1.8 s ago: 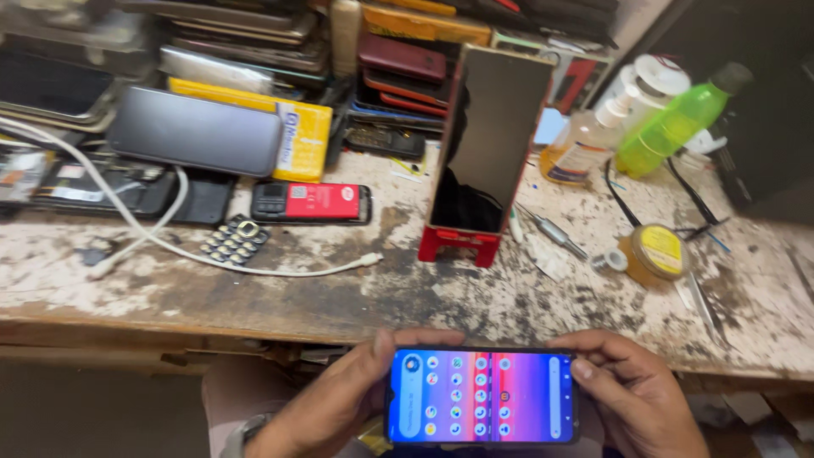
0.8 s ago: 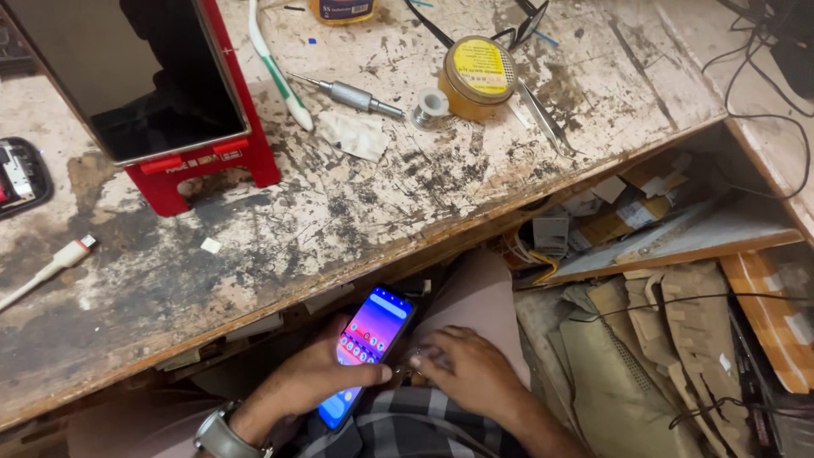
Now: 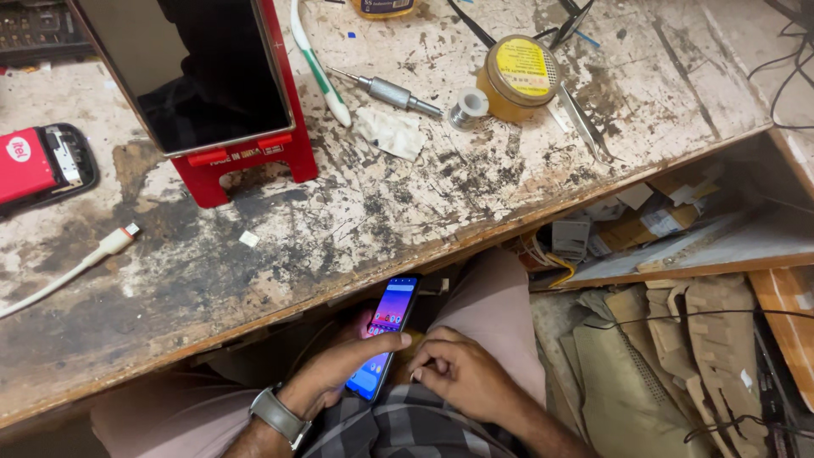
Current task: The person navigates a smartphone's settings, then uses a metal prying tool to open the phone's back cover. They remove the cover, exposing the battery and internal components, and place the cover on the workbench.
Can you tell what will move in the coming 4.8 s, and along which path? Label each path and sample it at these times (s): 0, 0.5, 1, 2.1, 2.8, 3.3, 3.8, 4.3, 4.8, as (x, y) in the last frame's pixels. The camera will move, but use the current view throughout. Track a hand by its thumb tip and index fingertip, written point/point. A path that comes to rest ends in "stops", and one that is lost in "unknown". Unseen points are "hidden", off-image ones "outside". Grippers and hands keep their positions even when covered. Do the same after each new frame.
smartphone with lit screen: (383, 336) (393, 335) (397, 335) (410, 332) (425, 330) (421, 328) (517, 304) (192, 255) (134, 161)
red phone stand: (244, 164) (244, 164) (244, 164) (244, 164) (244, 164) (244, 164) (244, 164) (249, 144) (266, 107)
large phone with dark screen: (197, 61) (197, 61) (197, 61) (197, 61) (197, 61) (197, 61) (197, 61) outside outside
small SIM ejector pin: (415, 374) (414, 388) hidden hidden (446, 384) hidden hidden hidden hidden
left hand: (402, 339)/(400, 325) (410, 336)/(409, 330) (420, 341)/(406, 320) (424, 348)/(413, 331) (450, 344)/(434, 342) (448, 340)/(436, 340) (501, 343)/(457, 257) (263, 283)/(169, 216) (203, 173)/(124, 113)
right hand: (419, 376)/(417, 369) (417, 385)/(414, 384) (422, 381)/(423, 378) (423, 376)/(434, 377) (450, 373)/(455, 374) (465, 375)/(471, 376) (494, 303)/(498, 287) (295, 144)/(304, 72) (326, 102)/(329, 77)

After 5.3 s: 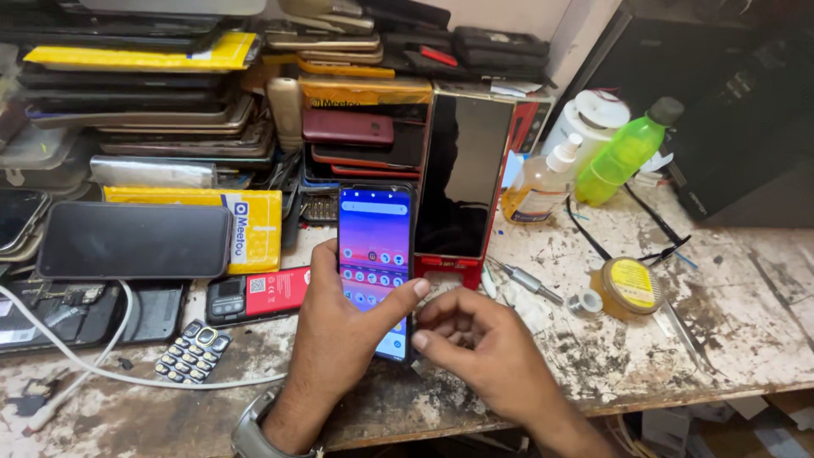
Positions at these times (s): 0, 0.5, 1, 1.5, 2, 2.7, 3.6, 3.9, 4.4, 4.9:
smartphone with lit screen: (375, 271) (383, 279) (387, 280) (382, 287) (379, 290) (381, 291) (367, 290) (356, 284) (346, 279) (287, 281)
SIM card tray: hidden hidden hidden hidden hidden (412, 346) (408, 344) (425, 336) stops
left hand: (416, 288)/(363, 253) (425, 298)/(361, 257) (424, 301)/(355, 255) (412, 307)/(346, 243) (411, 307)/(341, 240) (414, 310)/(344, 242) (405, 303)/(332, 242) (391, 295)/(330, 239) (359, 290)/(342, 237) (289, 290)/(278, 256)
right hand: (419, 342)/(421, 325) (413, 338)/(407, 331) (416, 339)/(412, 327) (416, 340)/(419, 330) (422, 342)/(415, 338) (432, 351)/(419, 340) (434, 348)/(415, 335) (450, 339)/(434, 330) (447, 334)/(446, 327) (423, 398)/(420, 384)

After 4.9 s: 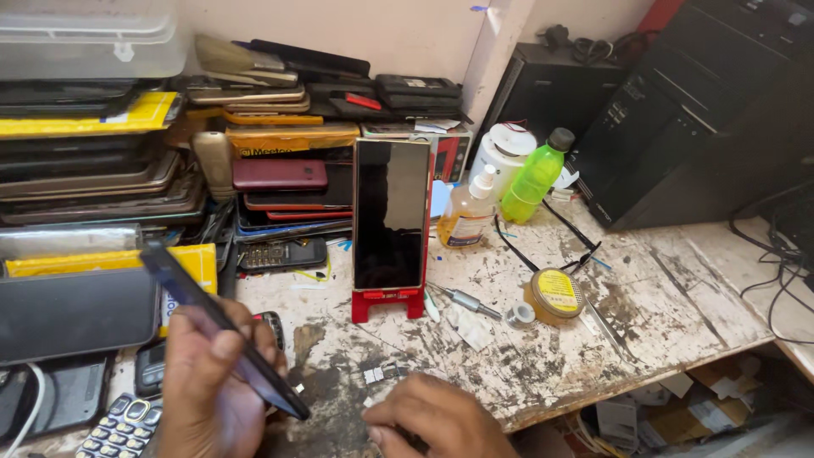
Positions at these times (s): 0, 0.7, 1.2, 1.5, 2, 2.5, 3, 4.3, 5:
smartphone with lit screen: (226, 333) (353, 294) (361, 309) (365, 317) (371, 329) (377, 348) (298, 380) (277, 373) (281, 391)
flat metal prying tool: hidden hidden hidden hidden outside (281, 323) (347, 333) (416, 335) (413, 393)
left hand: (229, 342)/(216, 308) (387, 313)/(333, 277) (228, 296)/(221, 246) outside outside (211, 357)/(239, 321) (340, 379)/(310, 348) (284, 358)/(261, 328) (311, 377)/(261, 347)

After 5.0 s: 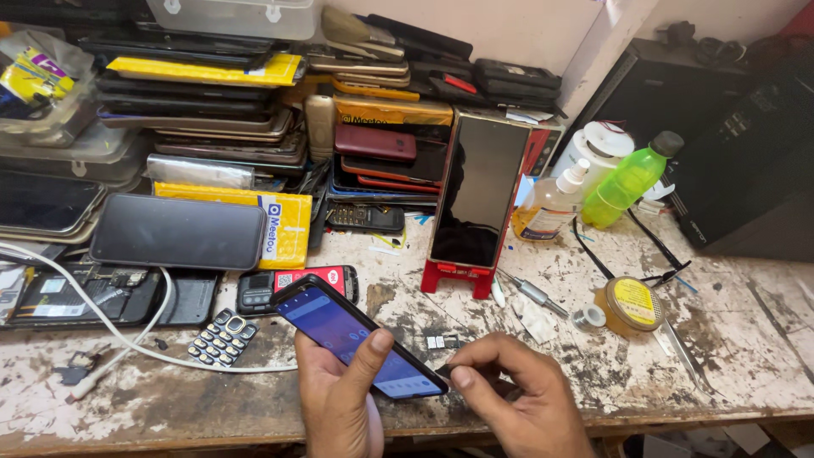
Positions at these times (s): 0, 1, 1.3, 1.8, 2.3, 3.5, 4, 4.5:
smartphone with lit screen: (356, 340) (354, 344) (351, 344) (344, 341) (339, 350) (339, 350) (324, 361) (341, 355)
flat metal prying tool: (473, 370) (474, 378) (473, 384) (469, 383) hidden hidden hidden (441, 358)
left hand: (385, 333)/(342, 299) (397, 340)/(336, 296) (398, 341)/(334, 300) (393, 341)/(333, 297) (387, 352)/(319, 304) (330, 343)/(318, 317) (325, 362)/(319, 338) (326, 353)/(330, 334)
right hand: (459, 375)/(458, 369) (446, 381)/(450, 371) (447, 381)/(451, 370) (438, 373)/(446, 368) (427, 375)/(436, 369) (416, 365)/(423, 358) (386, 365)/(393, 358) (401, 355)/(406, 344)

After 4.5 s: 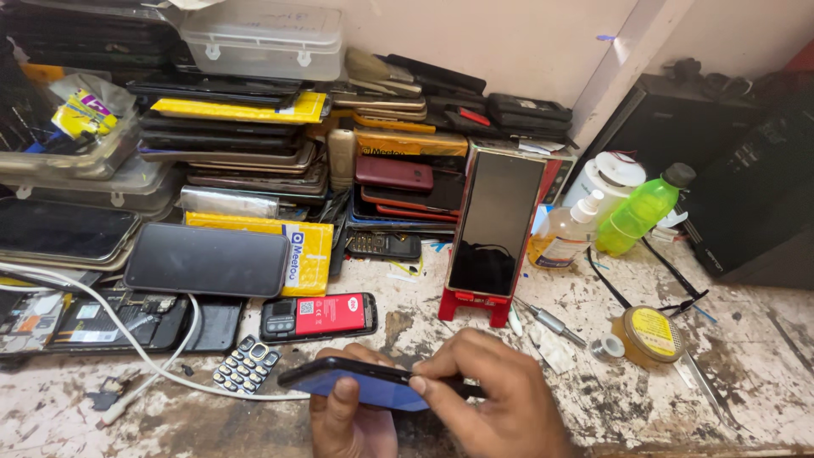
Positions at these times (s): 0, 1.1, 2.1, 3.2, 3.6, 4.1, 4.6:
smartphone with lit screen: (362, 384) (349, 417) (339, 387) (395, 374) (395, 367) (378, 359) (362, 368)
flat metal prying tool: (464, 389) hidden hidden (475, 361) (489, 348) (503, 335) (518, 395)
left hand: (348, 383)/(352, 362) (357, 417)/(370, 397) (295, 383)/(355, 376) (375, 363)/(404, 357) (393, 362)/(406, 357) (288, 329)/(324, 308) (259, 337)/(301, 300)
right hand: (424, 386)/(429, 375) (402, 436)/(411, 432) (378, 387)/(390, 384) (443, 376)/(433, 360) (443, 397)/(426, 361) (466, 334)/(459, 323) (479, 393)/(476, 383)

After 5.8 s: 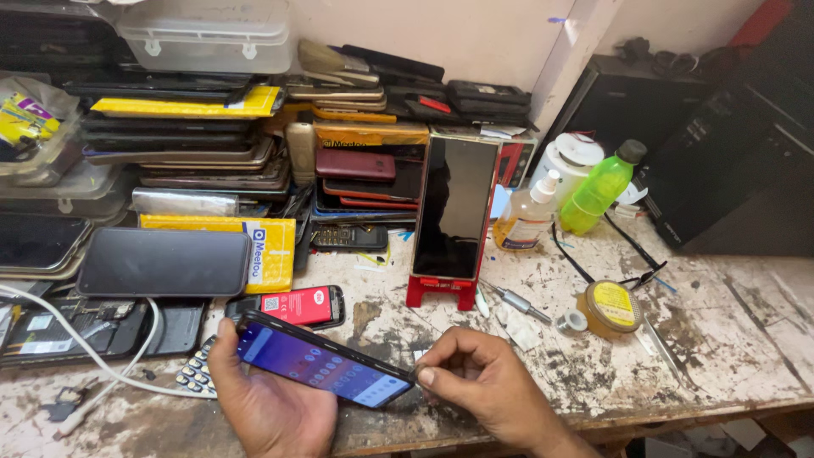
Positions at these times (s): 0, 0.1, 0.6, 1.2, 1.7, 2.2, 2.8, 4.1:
smartphone with lit screen: (323, 360) (316, 361) (289, 368) (290, 371) (290, 370) (311, 349) (314, 349) (352, 352)
flat metal prying tool: (452, 371) (449, 380) hidden hidden hidden (437, 390) (487, 336) (497, 337)
left hand: (217, 325)/(256, 288) (206, 329)/(251, 296) (180, 352)/(255, 340) (178, 358)/(233, 333) (177, 356)/(233, 330) (241, 345)/(259, 317) (314, 334)/(284, 318) (355, 339)/(323, 308)
right hand: (427, 375)/(430, 372) (433, 378)/(434, 372) (411, 390)/(415, 386) (403, 388)/(409, 380) (401, 378)/(406, 373) (409, 372)/(417, 368) (467, 337)/(463, 323) (433, 381)/(410, 358)

